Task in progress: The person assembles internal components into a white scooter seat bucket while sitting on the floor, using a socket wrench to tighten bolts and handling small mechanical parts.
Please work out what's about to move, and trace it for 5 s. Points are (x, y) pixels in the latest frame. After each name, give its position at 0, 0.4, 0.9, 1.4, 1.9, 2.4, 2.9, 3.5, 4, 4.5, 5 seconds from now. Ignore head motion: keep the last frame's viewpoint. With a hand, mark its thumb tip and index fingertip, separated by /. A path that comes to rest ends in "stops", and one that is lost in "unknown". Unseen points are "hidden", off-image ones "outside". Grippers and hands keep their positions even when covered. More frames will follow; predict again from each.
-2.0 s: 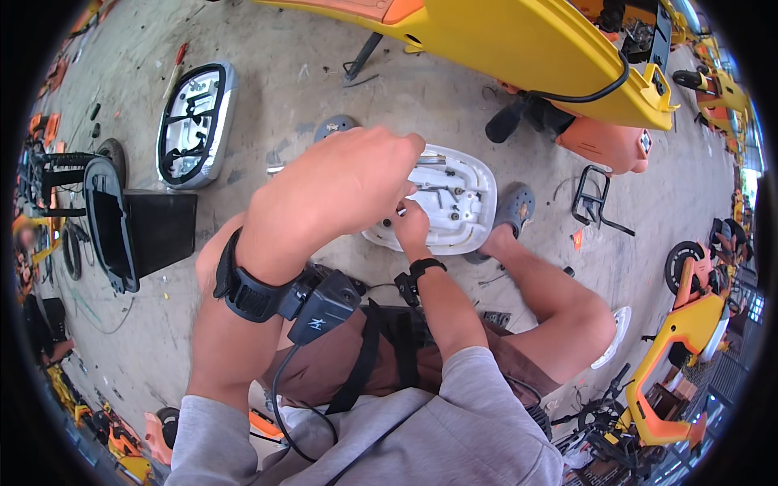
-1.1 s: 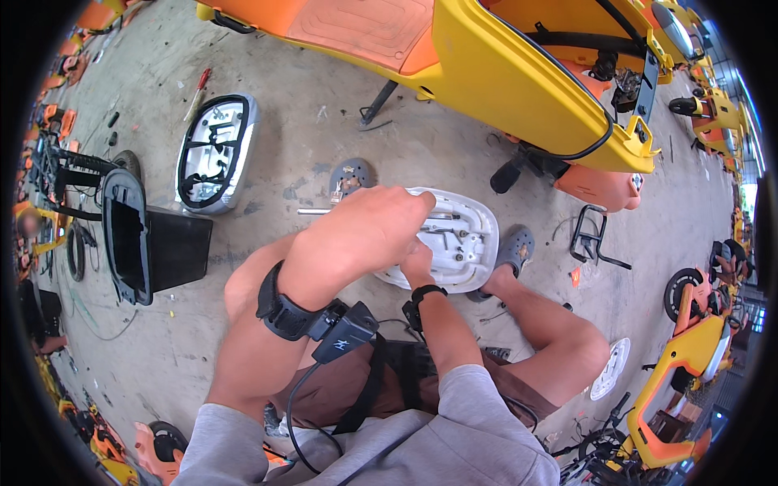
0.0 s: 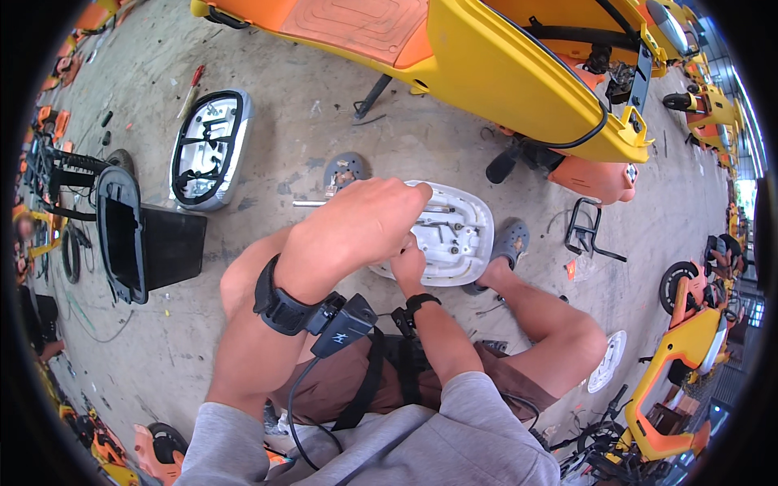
silver T-handle socket wrench: (374, 205) (374, 204) (372, 206) (371, 207) (368, 206) (399, 218) (399, 237) (417, 240) (410, 240) (415, 244) (419, 245)
left hand: (399, 238)/(407, 206) (399, 237)/(408, 205) (401, 237)/(408, 208) (397, 236)/(408, 208) (390, 230)/(398, 207) (425, 254)/(431, 224) (422, 282)/(435, 249) (453, 284)/(463, 249) (447, 283)/(456, 250) (449, 289)/(455, 258) (453, 288)/(458, 262)
right hand: (397, 251)/(406, 232) (399, 244)/(413, 225) (401, 244)/(412, 228) (390, 248)/(403, 228) (394, 256)/(399, 244) (409, 254)/(414, 247) (394, 251)/(405, 230) (392, 246)/(396, 237) stops

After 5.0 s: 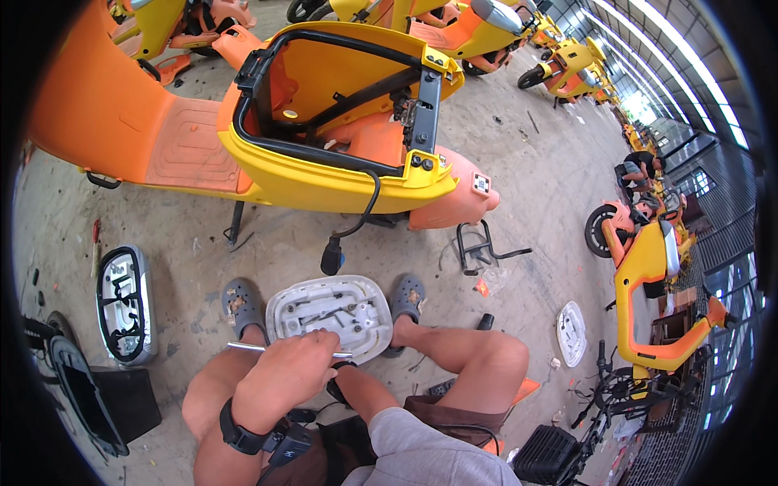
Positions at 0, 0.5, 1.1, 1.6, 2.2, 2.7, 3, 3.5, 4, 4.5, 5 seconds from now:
left hand: (334, 373)/(327, 352) (333, 375)/(326, 349) (332, 358)/(328, 337) (335, 355)/(334, 333) (335, 356)/(332, 332) (332, 355)/(327, 334) (332, 359)/(326, 337) (326, 359)/(321, 333) stops
right hand: (311, 343)/(311, 335) (312, 342)/(311, 334) (315, 340)/(313, 334) (316, 336)/(309, 332) (323, 330)/(315, 328) (326, 319)/(322, 323) (324, 312)/(321, 318) stops

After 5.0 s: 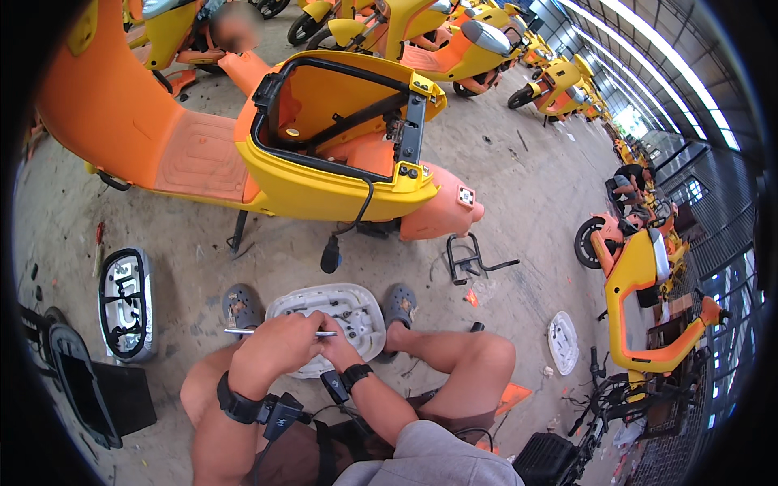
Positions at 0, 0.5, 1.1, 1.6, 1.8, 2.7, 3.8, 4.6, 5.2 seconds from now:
silver T-handle socket wrench: (280, 333) (284, 333) (279, 335) (282, 333) (282, 335) (280, 335) (242, 331) (234, 332) (234, 334)
small dark bolts and nuts: hidden hidden hidden hidden hidden hidden (314, 345) (301, 329) (301, 328)
left hand: (320, 349)/(317, 324) (325, 349)/(321, 325) (318, 347)/(315, 328) (321, 347)/(317, 329) (321, 347)/(316, 329) (321, 349)/(315, 328) (274, 339)/(269, 312) (269, 345)/(261, 319) (268, 346)/(260, 319)
right hand: (319, 310)/(314, 316) (319, 308)/(320, 319) (310, 321)/(304, 320) (315, 326)/(310, 325) (317, 326)/(313, 328) (317, 332)/(311, 332) (314, 334)/(310, 332) (291, 332)/(296, 328) (293, 333)/(297, 328)

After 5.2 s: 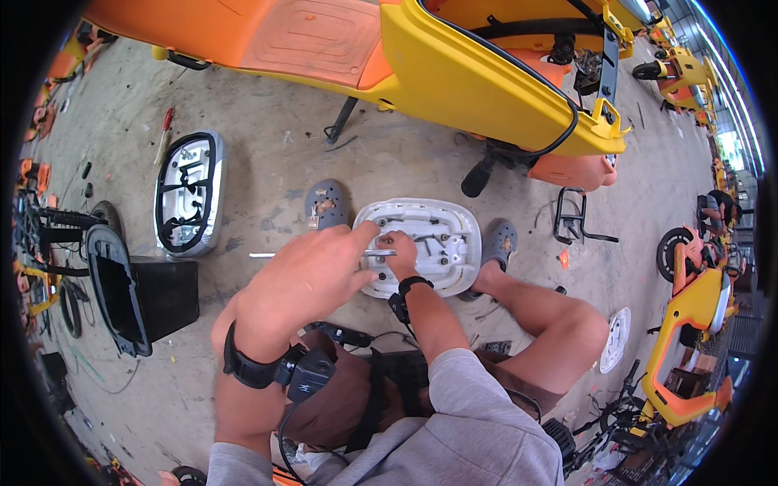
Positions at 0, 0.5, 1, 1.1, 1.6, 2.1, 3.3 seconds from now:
silver T-handle socket wrench: (326, 254) (344, 251) (343, 242) (346, 238) (345, 239) (339, 249) (341, 261)
left hand: (369, 278)/(365, 239) (389, 265)/(386, 238) (386, 266)/(389, 236) (390, 262)/(393, 233) (394, 262)/(394, 235) (397, 270)/(393, 241) (399, 288)/(394, 247)

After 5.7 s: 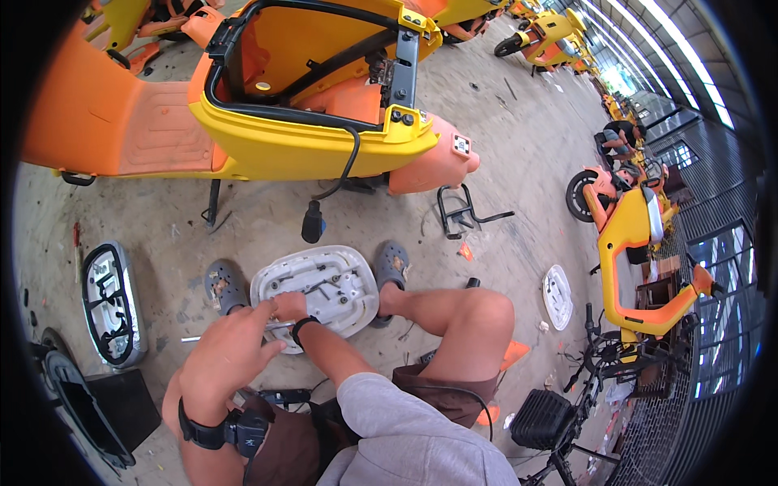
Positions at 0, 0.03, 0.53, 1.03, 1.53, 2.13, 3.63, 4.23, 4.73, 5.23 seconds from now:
silver T-handle socket wrench: (241, 332) (239, 331) (241, 333) (236, 332) (242, 334) (239, 331) (266, 314) (283, 291) (295, 298) (297, 307)
left hand: (281, 347)/(271, 316) (281, 348)/(271, 316) (284, 346)/(274, 314) (287, 346)/(274, 313) (288, 344)/(277, 298) (293, 346)/(282, 311) (308, 328)/(302, 292) (305, 294)/(307, 278) (305, 270)/(295, 246) (266, 286)/(275, 270)
right hand: (277, 307)/(279, 299) (277, 307)/(279, 300) (277, 304)/(281, 298) (279, 305)/(283, 303) (284, 310)/(286, 304) (280, 304)/(284, 299) (278, 307)/(282, 304) (337, 286)/(354, 298) (328, 292)/(320, 291) (307, 311)/(319, 303)

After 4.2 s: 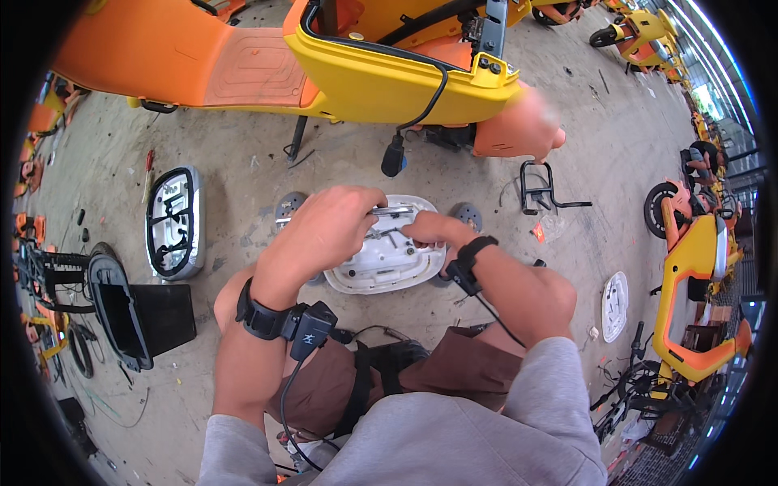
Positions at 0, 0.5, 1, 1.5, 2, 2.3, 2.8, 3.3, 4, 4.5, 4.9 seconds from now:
silver T-handle socket wrench: (350, 214) (361, 222) (361, 235) (365, 237) (368, 218) (359, 213) (370, 227) (356, 220) (360, 219) (355, 214) (352, 216)
small dark bolts and nuts: hidden hidden hidden hidden (384, 225) (378, 223) (392, 236) (400, 220) (417, 220) (429, 216) (408, 213)
left hand: (371, 220)/(377, 206) (376, 195)/(371, 175) (334, 207)/(346, 198) (338, 217)/(348, 194) (345, 224)/(359, 204) (337, 208)/(354, 197) (363, 219)/(377, 220) (356, 220)/(363, 207) (369, 220)/(381, 207) (365, 218)/(371, 208) (352, 220)/(357, 204)
right hand: (404, 232)/(419, 247) (394, 224)/(387, 225) (369, 240)/(384, 237) (367, 255)/(379, 259) (367, 228)/(381, 233) (362, 227)/(370, 234) (374, 244)/(375, 247) (379, 223)/(381, 230) (392, 223)/(395, 227) (400, 217)/(401, 223) (391, 216)/(388, 217)

